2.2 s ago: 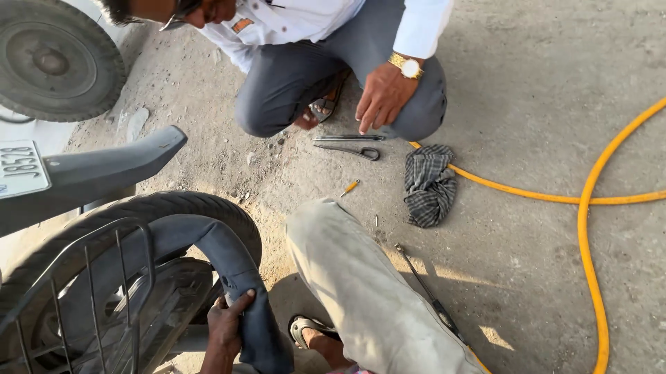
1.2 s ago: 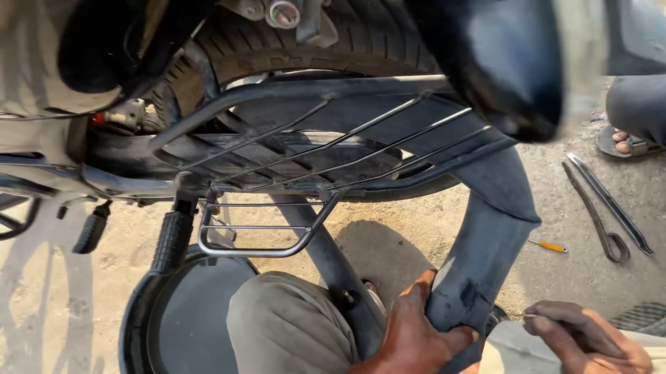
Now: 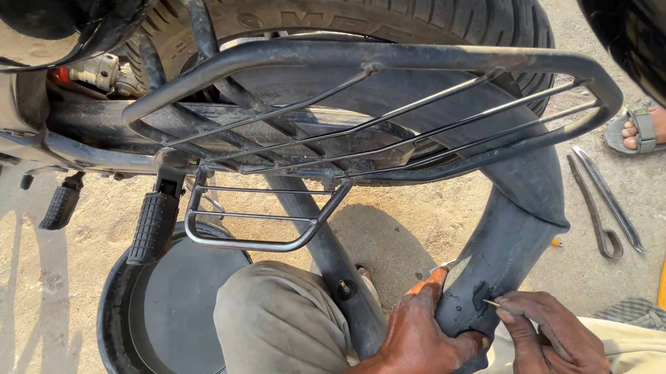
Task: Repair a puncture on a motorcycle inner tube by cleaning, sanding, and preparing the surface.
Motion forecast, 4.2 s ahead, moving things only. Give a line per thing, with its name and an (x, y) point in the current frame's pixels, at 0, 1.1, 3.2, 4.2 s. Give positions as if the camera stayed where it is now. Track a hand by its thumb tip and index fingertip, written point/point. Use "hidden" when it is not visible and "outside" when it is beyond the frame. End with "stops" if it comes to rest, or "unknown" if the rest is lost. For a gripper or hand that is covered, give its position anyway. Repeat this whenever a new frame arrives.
grey rubber inner tube: (520, 223) (538, 230) (550, 241) (549, 281)
yellow-handled valve tool: (557, 242) hidden hidden (382, 270)
left hand: (482, 343)/(441, 285) (488, 358)/(470, 302) (370, 284)/(368, 282) (371, 297)/(366, 298)
right hand: (507, 306)/(505, 302) (553, 277)/(555, 265) (637, 190)/(625, 193) (382, 269)/(385, 259)

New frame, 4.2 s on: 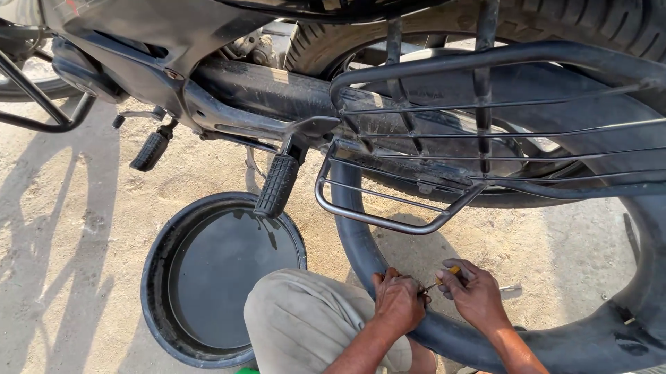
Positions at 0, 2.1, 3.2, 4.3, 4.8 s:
grey rubber inner tube: (630, 317) (359, 233) (608, 309) (589, 306) (592, 303)
yellow-handled valve tool: (447, 274) hidden (425, 268) (426, 272) (425, 274)
left hand: (427, 299)/(420, 299) (397, 299)/(392, 298) (408, 288)/(407, 279) (400, 288)/(399, 279) unknown

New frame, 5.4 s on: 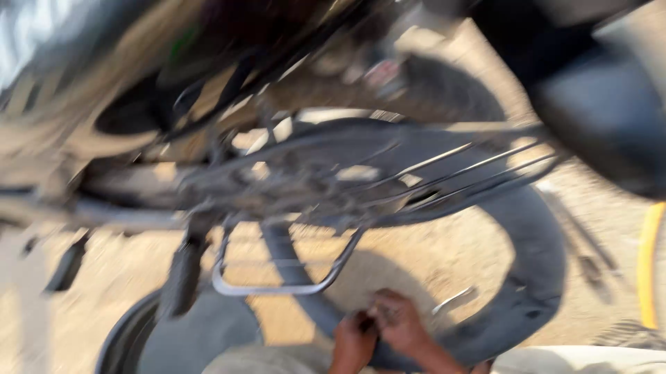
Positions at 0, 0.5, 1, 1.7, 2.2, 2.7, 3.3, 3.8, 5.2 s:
grey rubber inner tube: (536, 280) (535, 281) (532, 281) (528, 281) (529, 279) (527, 281) (524, 278) (525, 277) (517, 273)
yellow-handled valve tool: (376, 312) (379, 308) (374, 308) (378, 301) (392, 304) (384, 304) (383, 306) (378, 306) (394, 295)
right hand: (372, 313)/(368, 296) (373, 310)/(366, 295) (370, 315)/(364, 293) (375, 310)/(372, 295) (390, 308)/(389, 293) (382, 311)/(383, 293) (381, 313)/(378, 293) (372, 313)/(369, 293) (388, 301)/(387, 280)

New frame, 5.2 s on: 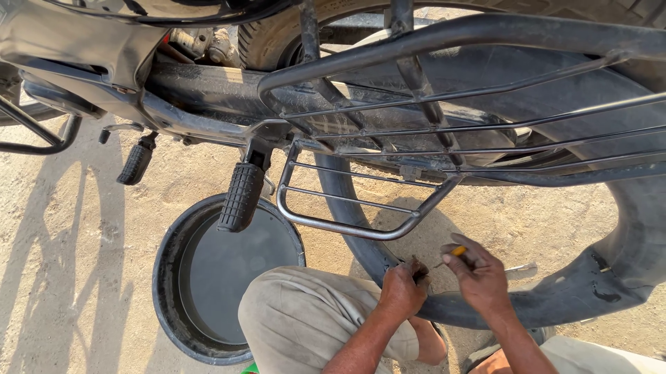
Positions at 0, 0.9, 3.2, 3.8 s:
grey rubber inner tube: (624, 265) (579, 252) (590, 269) (654, 298)
yellow-handled valve tool: (454, 253) (472, 292) hidden (600, 278)
left hand: (427, 279)/(424, 272) (448, 271)/(448, 272) (315, 176)/(313, 171) (332, 180)/(329, 180)
right hand: (447, 259)/(450, 236) (456, 290)/(459, 271) (641, 293)/(665, 277) (614, 222)/(643, 196)

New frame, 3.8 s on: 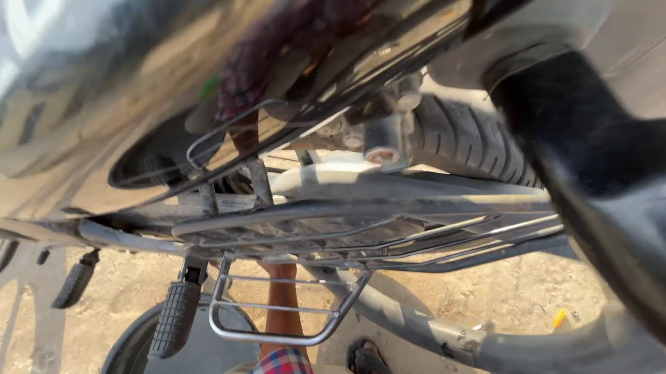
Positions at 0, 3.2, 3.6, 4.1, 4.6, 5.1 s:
grey rubber inner tube: (598, 338) (506, 354) outside outside outside outside
left hand: (303, 259)/(301, 259) outside outside outside (341, 350)/(353, 334) outside
right hand: (537, 277)/(552, 252) (519, 316)/(515, 274) outside outside outside outside

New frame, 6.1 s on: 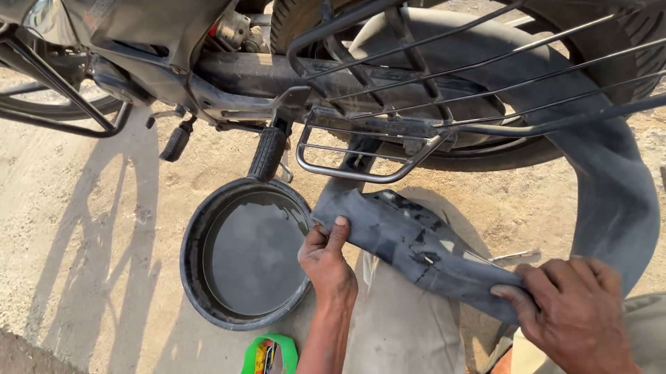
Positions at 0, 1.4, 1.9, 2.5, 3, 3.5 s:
grey rubber inner tube: (604, 239) hidden hidden (534, 212) (517, 201) (515, 207)
checked grey rag: outside outside outside (561, 281) (408, 241) (397, 242)
small matchstick: (428, 260) hidden hidden (401, 245) hidden hidden
right hand: (499, 302)/(519, 279) outside outside (552, 260)/(561, 251) (424, 273)/(406, 248) (409, 277)/(381, 248)

